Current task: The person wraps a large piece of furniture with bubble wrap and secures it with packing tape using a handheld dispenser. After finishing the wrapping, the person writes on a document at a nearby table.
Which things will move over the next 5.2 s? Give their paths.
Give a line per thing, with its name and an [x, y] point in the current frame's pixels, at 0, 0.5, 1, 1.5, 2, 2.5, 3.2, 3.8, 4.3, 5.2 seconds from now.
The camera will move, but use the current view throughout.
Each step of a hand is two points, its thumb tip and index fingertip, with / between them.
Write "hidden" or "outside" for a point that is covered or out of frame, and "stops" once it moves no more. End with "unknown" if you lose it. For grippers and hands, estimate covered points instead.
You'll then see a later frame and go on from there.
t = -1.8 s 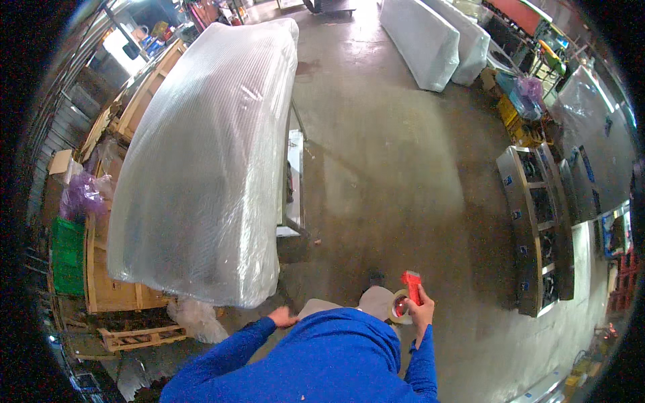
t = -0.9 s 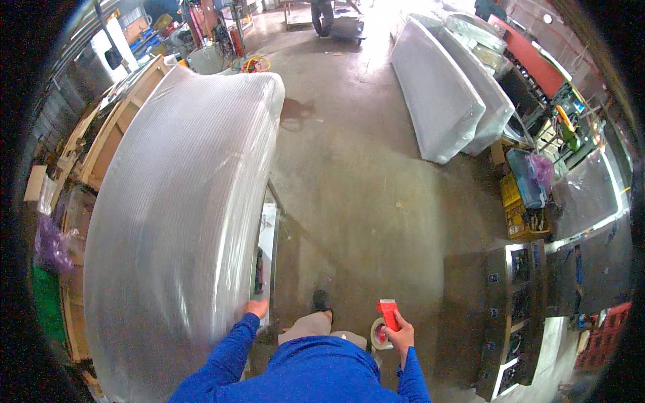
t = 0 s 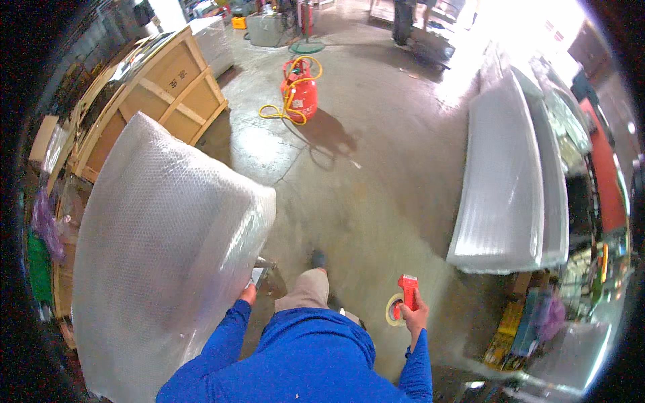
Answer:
red packing tape dispenser: [404, 300] [388, 185] [344, 107] [275, 126] [231, 111] [180, 49] [161, 41] stops
white printed papers: hidden hidden hidden [129, 69] [129, 69] [129, 69] [129, 69] [133, 67] [122, 85] [216, 1]
left hand: [252, 284]/[251, 288] [275, 268]/[275, 275] [277, 133]/[272, 136] [209, 177]/[189, 198] [193, 105]/[189, 109] [162, 73]/[160, 76] [125, 83]/[120, 83] [125, 82]/[116, 90] [103, 102]/[102, 105] [214, 3]/[215, 1]
right hand: [401, 306]/[415, 290] [389, 189]/[391, 174] [348, 110]/[339, 100] [286, 126]/[272, 122] [240, 115]/[231, 107] [183, 55]/[184, 44] [167, 42]/[161, 38] [166, 41]/[163, 36] [201, 28]/[199, 24] [227, 7]/[224, 1]

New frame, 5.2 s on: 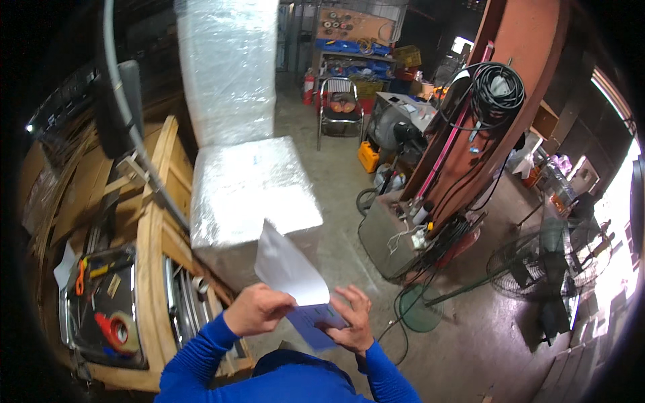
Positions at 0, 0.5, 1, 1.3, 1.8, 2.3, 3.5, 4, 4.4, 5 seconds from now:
white printed papers: [299, 289] [374, 225] [381, 140] [360, 116] [339, 93] [343, 80] [406, 92] [397, 101] [397, 108] [402, 111]
left hand: [286, 312]/[292, 308] [370, 211]/[371, 205] [368, 147]/[367, 153] [344, 116]/[346, 120] [335, 92]/[329, 82] [333, 77]/[332, 78] [406, 87]/[406, 89] [398, 98]/[398, 100] [398, 105]/[398, 106] [387, 105]/[395, 102]
right hand: [324, 326]/[331, 296] [383, 229]/[386, 228] [379, 154]/[381, 140] [362, 126]/[367, 109] [341, 97]/[339, 101] [360, 83]/[359, 86] [418, 115]/[419, 118] [415, 108]/[414, 113] [427, 104]/[420, 104] [412, 109]/[411, 114]

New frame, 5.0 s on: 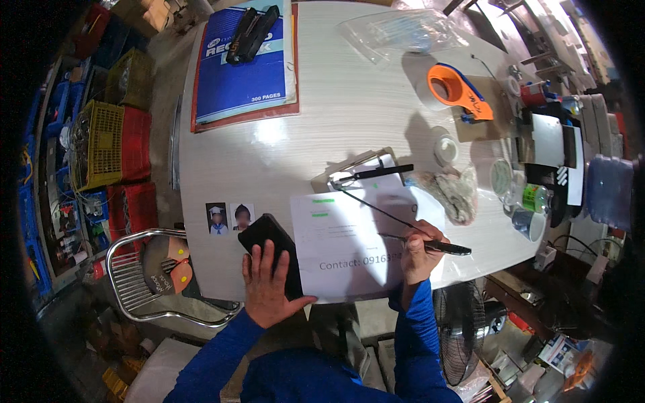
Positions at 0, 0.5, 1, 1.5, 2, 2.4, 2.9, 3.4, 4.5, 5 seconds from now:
white printed papers: [358, 242] [358, 242] [367, 246] [397, 230] [393, 230] [393, 230] [393, 230] [393, 230] [393, 230] [313, 255]
black pen on a cord: [431, 245] [419, 231] [428, 242] [426, 226] [403, 243] [403, 243] [401, 243] [404, 244] [425, 222] [431, 219]
black smartphone: [270, 252] [249, 216] [251, 210] stops
left hand: [314, 298]/[281, 250] [276, 269]/[245, 212] [319, 243]/[317, 238] [352, 219]/[345, 209] [344, 216]/[349, 206] [344, 212]/[350, 203] [343, 213]/[349, 204] [342, 212]/[350, 203] [349, 207]/[336, 199] [223, 240]/[215, 237]
right hand: [411, 239]/[409, 228] [416, 229]/[406, 220] [399, 241]/[410, 230] [380, 213]/[398, 209] [371, 220]/[390, 233] [370, 216]/[388, 231] [369, 217]/[387, 230] [368, 219]/[387, 234] [402, 202]/[408, 221] [398, 204]/[396, 199]

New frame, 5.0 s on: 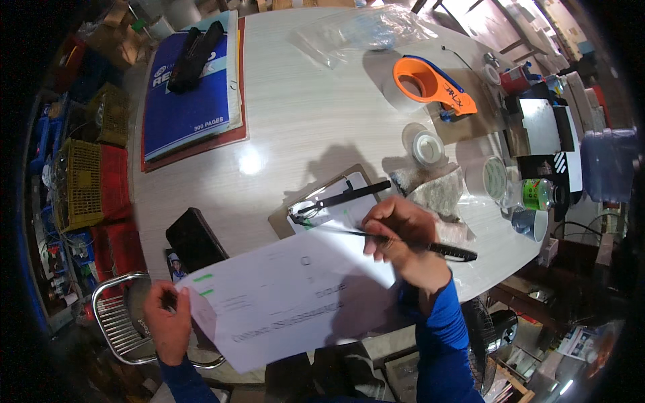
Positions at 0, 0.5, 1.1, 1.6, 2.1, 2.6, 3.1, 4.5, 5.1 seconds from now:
white printed papers: [287, 297] [296, 293] [339, 284] [333, 283] stops
black pen on a cord: [418, 245] [423, 256] [421, 267] [414, 291] stops
left hand: [185, 288]/[177, 285] [313, 293]/[289, 239] [347, 245]/[357, 228] [339, 267]/[361, 226] [340, 264]/[361, 227] stops
right hand: [375, 231]/[371, 226] [383, 271]/[394, 280] [359, 264]/[380, 265] [366, 267]/[390, 279] [366, 268]/[388, 280] [369, 265]/[389, 279] [371, 262]/[391, 278] [371, 262]/[395, 281] [374, 257]/[396, 278]

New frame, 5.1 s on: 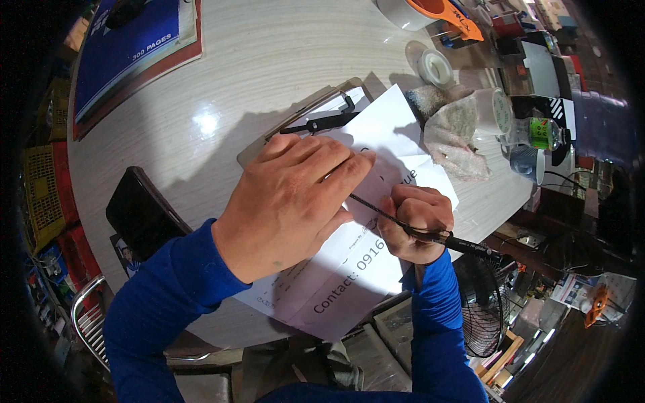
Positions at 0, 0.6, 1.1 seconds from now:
white printed papers: [341, 242] [341, 242] [335, 223]
black pen on a cord: [443, 240] [458, 224] [386, 133]
left hand: [342, 211]/[362, 162] [319, 227]/[315, 159] [279, 212]/[244, 178]
right hand: [383, 200]/[415, 224] [403, 186]/[412, 204] [389, 162]/[398, 156]

